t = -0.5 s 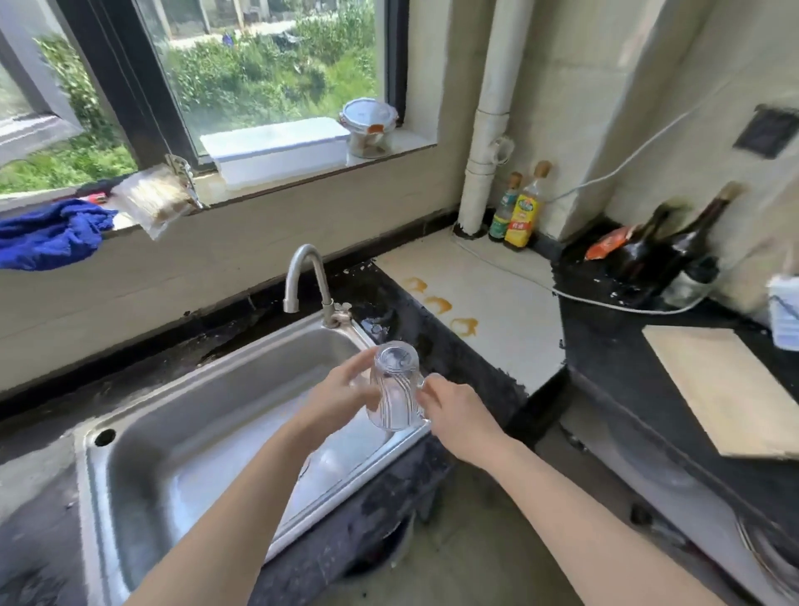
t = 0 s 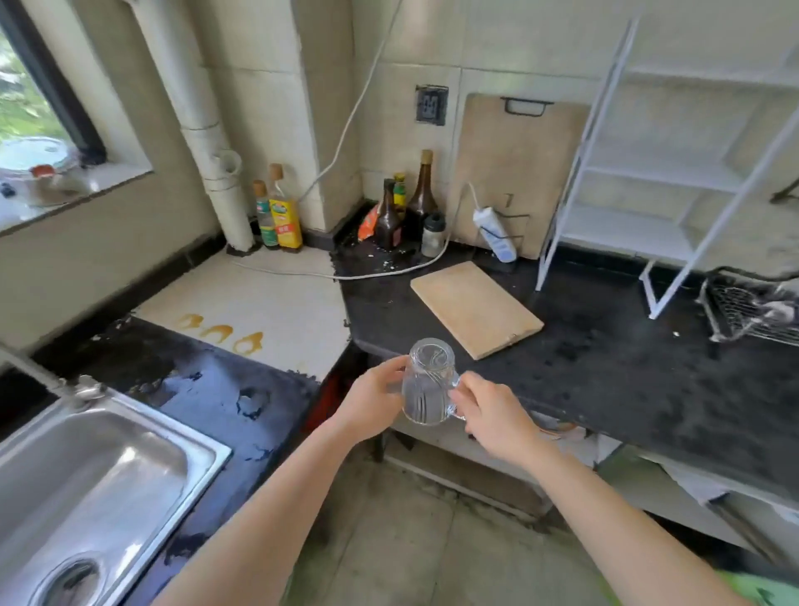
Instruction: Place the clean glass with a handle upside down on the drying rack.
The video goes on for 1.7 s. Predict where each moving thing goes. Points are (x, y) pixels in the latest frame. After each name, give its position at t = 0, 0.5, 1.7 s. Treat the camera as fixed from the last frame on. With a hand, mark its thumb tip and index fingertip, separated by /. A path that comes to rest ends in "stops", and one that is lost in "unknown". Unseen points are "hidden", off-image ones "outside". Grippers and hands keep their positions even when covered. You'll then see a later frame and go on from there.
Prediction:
clear glass mug with handle: (429, 382) (725, 391) outside
left hand: (408, 391)/(422, 355) (692, 389)/(711, 371) (769, 336)/(733, 309)
right hand: (452, 390)/(465, 406) (754, 411)/(773, 429) outside

